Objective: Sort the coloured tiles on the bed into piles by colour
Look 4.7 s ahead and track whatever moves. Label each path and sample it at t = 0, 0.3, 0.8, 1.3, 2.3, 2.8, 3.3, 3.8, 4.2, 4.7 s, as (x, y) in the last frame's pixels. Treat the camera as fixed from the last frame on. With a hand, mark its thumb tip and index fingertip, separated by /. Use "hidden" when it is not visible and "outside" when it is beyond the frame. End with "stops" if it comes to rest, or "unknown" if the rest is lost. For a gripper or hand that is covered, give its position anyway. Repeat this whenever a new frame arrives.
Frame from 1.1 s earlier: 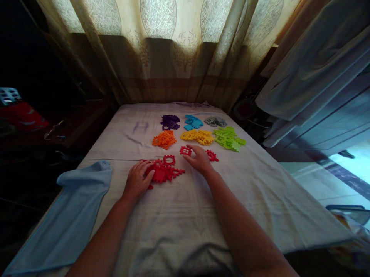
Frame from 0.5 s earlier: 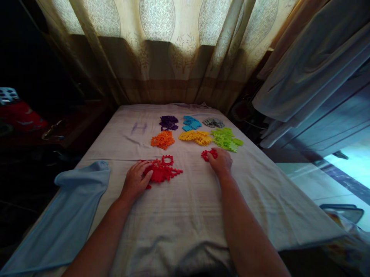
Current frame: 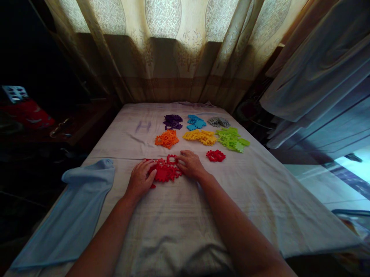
red square frame tile: (172, 159) (178, 158) (201, 150) (217, 154) hidden hidden hidden hidden hidden hidden
red toothed tile: (177, 172) (177, 172) (177, 172) (177, 172) (212, 154) (214, 156) hidden hidden hidden hidden
red solid toothed tile: hidden hidden (170, 172) (170, 172) (170, 172) (170, 171) (209, 154) (215, 155) (215, 155) hidden
red solid toothed tile: hidden hidden hidden hidden (162, 175) (162, 175) (162, 175) (162, 175) (165, 176) (222, 151)
right hand: (177, 165)/(175, 160) (179, 165)/(179, 163) (199, 154)/(201, 153) (194, 160)/(193, 159) (209, 157)/(211, 154) (170, 180)/(173, 168) (202, 159)/(208, 152) (184, 164)/(184, 158) (170, 171)/(170, 170) (227, 148)/(227, 151)

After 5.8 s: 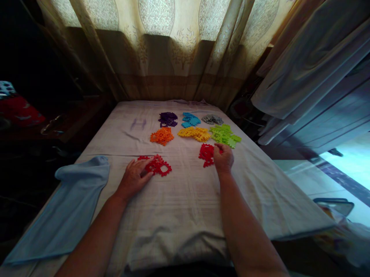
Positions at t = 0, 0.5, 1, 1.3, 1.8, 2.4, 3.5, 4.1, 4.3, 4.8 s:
red toothed tile: (150, 167) (160, 165) (203, 150) (219, 153) hidden hidden hidden hidden hidden hidden
small red frame tile: hidden hidden (139, 180) (138, 177) (143, 171) (160, 168) (224, 151) hidden hidden hidden
red square frame tile: (143, 159) (143, 159) (143, 159) (143, 159) (143, 159) (143, 159) (142, 160) (187, 152) (214, 149) hidden
left hand: (151, 172)/(153, 159) (155, 169)/(154, 156) (146, 169)/(143, 170) (144, 180)/(141, 175) (148, 175)/(147, 170) (162, 173)/(161, 163) (144, 166)/(144, 164) (165, 176)/(164, 166) (165, 176)/(163, 170) (167, 176)/(167, 173)
right hand: (216, 147)/(212, 145) (166, 169)/(164, 163) (208, 148)/(205, 146) (225, 151)/(222, 150) (202, 149)/(198, 148) (165, 171)/(163, 173) (220, 147)/(217, 146) (190, 153)/(187, 149) (218, 146)/(215, 145) (213, 146)/(210, 146)

